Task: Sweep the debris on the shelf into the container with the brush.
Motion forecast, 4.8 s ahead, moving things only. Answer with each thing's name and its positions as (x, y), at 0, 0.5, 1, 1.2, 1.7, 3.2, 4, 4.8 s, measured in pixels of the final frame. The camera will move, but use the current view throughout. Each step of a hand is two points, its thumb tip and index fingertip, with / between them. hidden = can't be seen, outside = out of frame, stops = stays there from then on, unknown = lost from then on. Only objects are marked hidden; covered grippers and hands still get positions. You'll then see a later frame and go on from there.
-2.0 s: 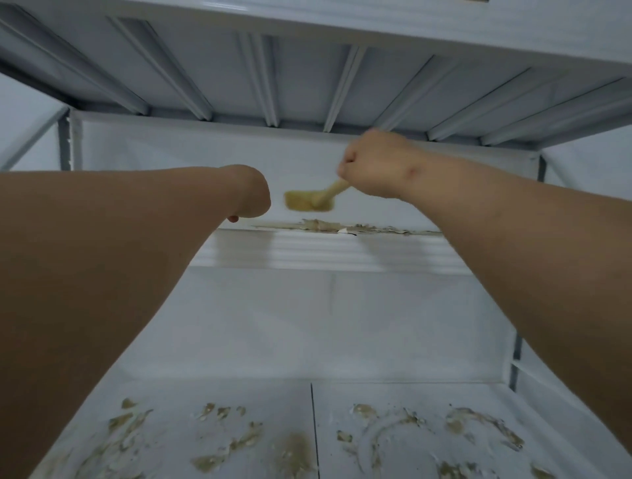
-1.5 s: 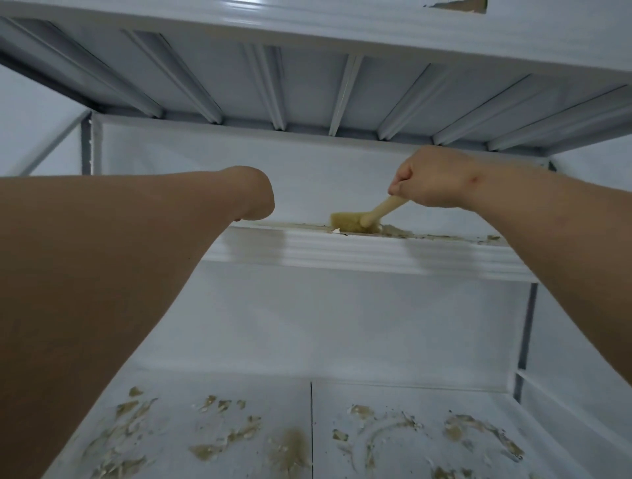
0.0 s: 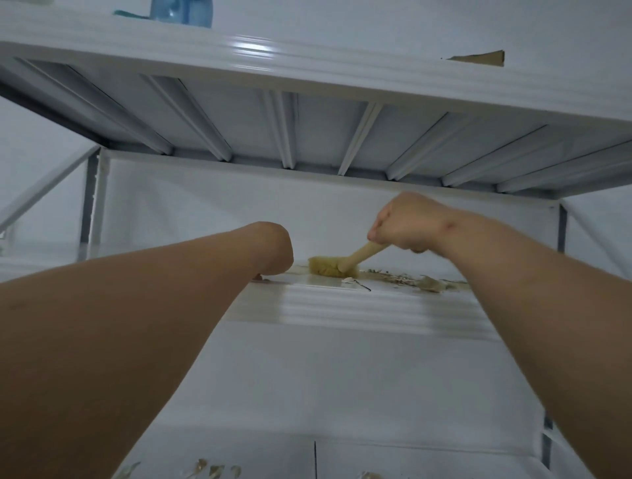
wooden brush with yellow bristles: (348, 263) (330, 242) (316, 229) (276, 255) (264, 250) (345, 259) (271, 252) (358, 261)
dust and paper scraps: (410, 281) (410, 281) (410, 281) (410, 281) (410, 281) (379, 275) (357, 271) (399, 279)
right hand: (375, 236)/(375, 238) (378, 192)/(372, 200) (347, 205)/(344, 217) (311, 227)/(310, 235) (305, 216)/(302, 223) (359, 246)/(360, 247) (300, 228)/(303, 237) (382, 239)/(383, 248)

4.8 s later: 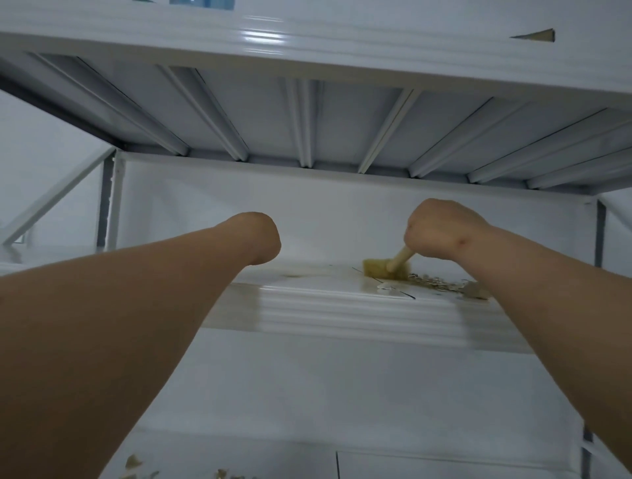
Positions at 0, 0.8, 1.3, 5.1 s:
wooden brush with yellow bristles: (394, 265) (325, 258) (393, 267) (448, 266)
dust and paper scraps: (442, 284) (462, 288) (462, 288) (473, 289)
left hand: (244, 237)/(245, 249) (256, 247)/(254, 257) (311, 247)/(308, 261) (360, 258)/(355, 271)
right hand: (421, 241)/(423, 251) (365, 227)/(361, 243) (444, 220)/(432, 238) (470, 238)/(480, 245)

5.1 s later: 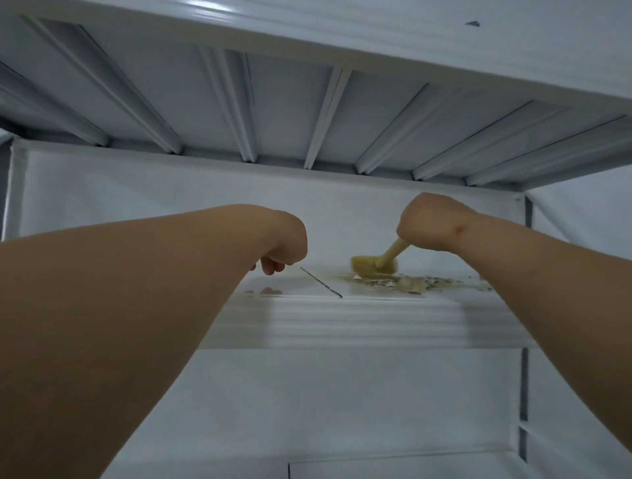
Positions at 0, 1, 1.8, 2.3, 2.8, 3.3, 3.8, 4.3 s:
wooden brush with yellow bristles: (383, 261) (425, 262) (391, 266) (401, 266) (427, 268) (434, 269) (395, 268) (354, 258)
dust and paper scraps: (407, 283) (445, 283) (478, 288) (478, 288) (478, 288) (465, 286) (429, 287) (429, 287)
left hand: (291, 255)/(286, 270) (333, 268)/(329, 285) (320, 274)/(324, 281) (322, 275)/(327, 287) (321, 246)/(316, 267) (335, 254)/(332, 273) (335, 260)/(325, 274) (330, 254)/(326, 266)
right hand: (404, 231)/(413, 237) (442, 224)/(459, 228) (424, 229)/(421, 235) (442, 224)/(442, 227) (470, 220)/(467, 228) (476, 221)/(473, 233) (428, 236)/(427, 246) (375, 233)/(378, 241)

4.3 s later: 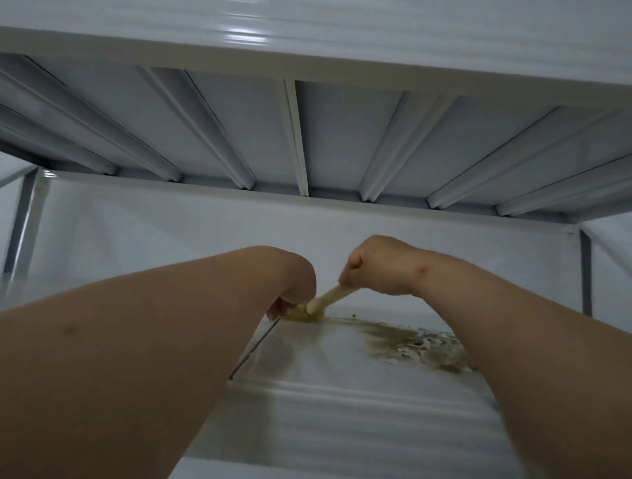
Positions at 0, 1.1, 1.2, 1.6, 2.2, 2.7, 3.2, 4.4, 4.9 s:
wooden brush with yellow bristles: (317, 305) (334, 284) (322, 299) (364, 285) (326, 288) (321, 288) (326, 289) (360, 281) (516, 283)
left hand: (294, 297)/(288, 311) (299, 300)/(291, 316) (296, 299)/(289, 315) (294, 299)/(291, 315) (282, 286)/(278, 301) (280, 280)/(278, 295) (278, 277)/(278, 292) (288, 285)/(286, 301) unknown
right hand: (343, 275)/(351, 285) (353, 258)/(357, 268) (342, 272)/(346, 279) (385, 257)/(388, 260) (355, 254)/(356, 255) (360, 248)/(360, 251) (363, 251)/(361, 254) (383, 257)/(389, 265) (550, 258)/(551, 268)

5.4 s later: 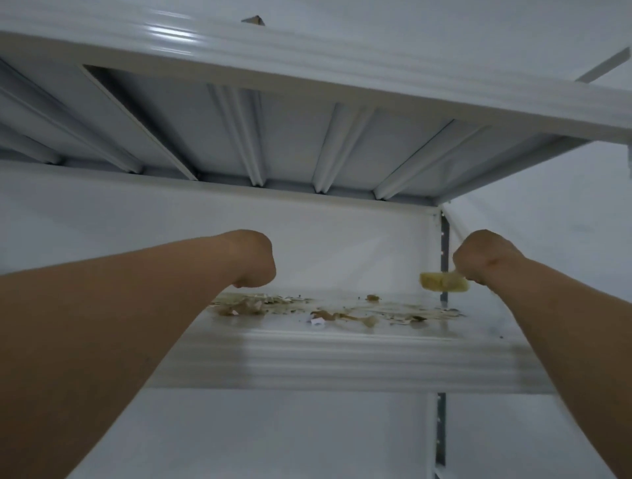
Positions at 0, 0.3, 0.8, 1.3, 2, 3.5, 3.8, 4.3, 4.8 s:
wooden brush with yellow bristles: (447, 281) (431, 298) (438, 300) (468, 306) (430, 306) (388, 288) (438, 292) (418, 268) (367, 282)
dust and paper scraps: (306, 311) (306, 311) (306, 311) (306, 311) (342, 308) (318, 315) stops
left hand: (256, 264)/(249, 266) (276, 267)/(268, 272) (291, 270)/(282, 275) (316, 277)/(309, 281) (325, 275)/(324, 282) (318, 261)/(309, 274) (309, 264)/(298, 276) (309, 258)/(302, 269) (306, 266)/(298, 275)
right hand: (468, 266)/(476, 274) (441, 279)/(452, 285) (450, 279)/(457, 285) (484, 284)/(495, 292) (464, 270)/(473, 272) (412, 257)/(412, 266) (438, 266)/(440, 266) (421, 246)/(426, 252) (377, 255)/(377, 263)

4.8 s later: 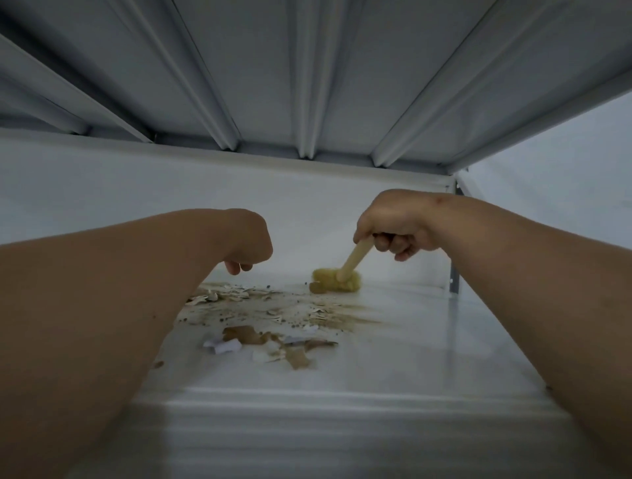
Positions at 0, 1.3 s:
wooden brush with yellow bristles: (346, 271) (326, 250)
left hand: (263, 249)/(256, 260) (256, 250)/(245, 272)
right hand: (361, 235)/(361, 245) (352, 205)/(351, 215)

